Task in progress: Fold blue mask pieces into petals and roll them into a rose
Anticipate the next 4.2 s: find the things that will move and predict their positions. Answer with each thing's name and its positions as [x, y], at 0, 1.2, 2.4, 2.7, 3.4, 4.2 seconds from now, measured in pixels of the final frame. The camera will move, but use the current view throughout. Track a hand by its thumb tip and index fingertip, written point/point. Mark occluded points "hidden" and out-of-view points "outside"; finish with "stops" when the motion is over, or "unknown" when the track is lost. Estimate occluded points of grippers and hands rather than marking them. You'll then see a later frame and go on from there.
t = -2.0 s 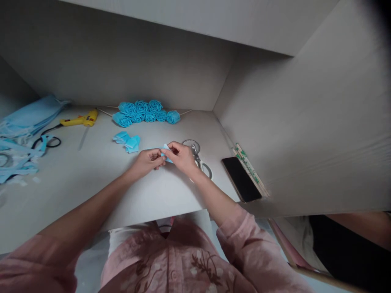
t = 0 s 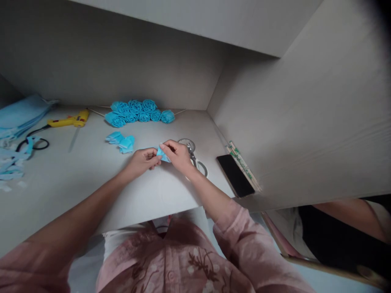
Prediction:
right hand: [160, 145]/[163, 152] [166, 141]/[166, 148] [198, 142]/[195, 147] [194, 153]/[192, 150] [192, 152]/[191, 148] [194, 150]/[193, 151]

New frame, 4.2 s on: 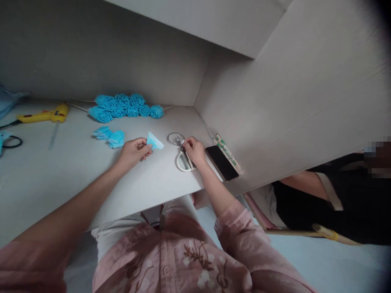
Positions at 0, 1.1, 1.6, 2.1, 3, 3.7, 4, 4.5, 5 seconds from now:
small white tape strip: hidden [171, 138] [163, 152] [163, 146] [172, 145] [162, 158] [161, 154] stops
right hand: [185, 142]/[184, 144] [174, 133]/[165, 130] [167, 149]/[160, 149] [164, 144]/[157, 144] [172, 142]/[163, 146] [164, 155]/[154, 153] [164, 152]/[154, 149] [163, 152]/[153, 148] [163, 149]/[155, 148]

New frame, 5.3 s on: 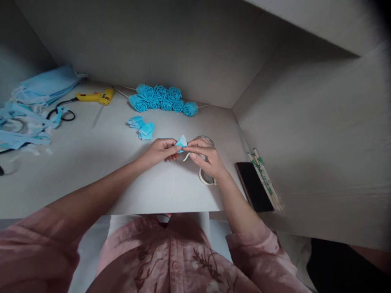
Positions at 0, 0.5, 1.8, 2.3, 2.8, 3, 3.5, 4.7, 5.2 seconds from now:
small white tape strip: [186, 157] [187, 159] [189, 160] [187, 161] [202, 151] [197, 153] [189, 161] [187, 161] [188, 150]
right hand: [190, 155]/[181, 151] [190, 156]/[180, 148] [192, 157]/[180, 149] [191, 160]/[181, 146] [202, 149]/[188, 140] [199, 152]/[183, 149] [192, 159]/[179, 149] [191, 158]/[185, 137] [191, 148]/[188, 146]

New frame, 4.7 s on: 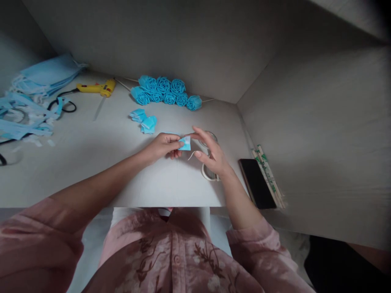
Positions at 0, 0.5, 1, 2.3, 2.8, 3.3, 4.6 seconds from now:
folded blue mask piece: [185, 143] [182, 135] [184, 138] [184, 140] stops
small white tape strip: [191, 155] [192, 145] [186, 148] [184, 154] [184, 148] [191, 141] [190, 155]
left hand: [186, 144]/[181, 151] [184, 137]/[180, 143] [185, 140]/[181, 146] [187, 142]/[184, 140] [188, 148]/[190, 136] [187, 145]/[182, 149] [187, 145]/[182, 148]
right hand: [195, 153]/[189, 131] [194, 142]/[191, 140] [189, 145]/[191, 144] [185, 152]/[189, 124] [187, 144]/[190, 124] [195, 140]/[194, 124] [194, 153]/[183, 141]

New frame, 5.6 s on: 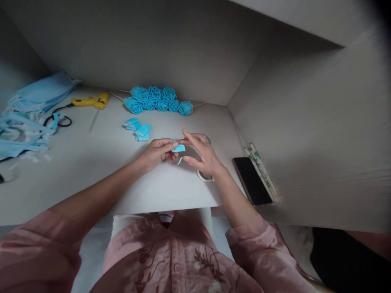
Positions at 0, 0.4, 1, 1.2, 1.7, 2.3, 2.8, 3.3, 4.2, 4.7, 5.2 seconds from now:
small white tape strip: [180, 160] [185, 154] [182, 154] [182, 153] [185, 150] [187, 146] [186, 141] [184, 144] [179, 148] [183, 151] [181, 152]
right hand: [183, 159]/[181, 130] [187, 152]/[181, 135] [184, 152]/[177, 147] [185, 151]/[177, 148] [187, 149]/[178, 144] [189, 144]/[182, 141] [191, 141]/[186, 142] [186, 146]/[181, 145] [187, 145]/[180, 140] [186, 145]/[182, 133] [182, 149]/[179, 133]

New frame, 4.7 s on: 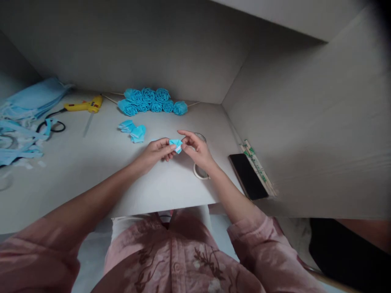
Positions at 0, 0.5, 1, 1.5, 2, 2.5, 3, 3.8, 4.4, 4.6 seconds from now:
folded blue mask piece: [176, 146] [179, 147] [168, 135] [168, 134] [170, 136] [172, 137] [174, 138] [176, 145] stops
small white tape strip: [178, 151] [177, 152] [170, 141] [171, 139] [172, 140] [173, 142] [175, 143] [176, 150] stops
left hand: [177, 148]/[174, 151] [178, 150]/[173, 152] [170, 140]/[166, 142] [170, 140]/[165, 142] [171, 141]/[169, 143] [172, 142]/[169, 146] [174, 143]/[172, 149] [176, 147]/[170, 154] stops
right hand: [181, 145]/[176, 132] [178, 148]/[174, 133] [208, 127]/[205, 120] [203, 146]/[202, 144] [203, 144]/[201, 143] [203, 143]/[201, 144] [206, 141]/[203, 142] [185, 145]/[182, 147] [184, 145]/[180, 148] [182, 146]/[179, 148]

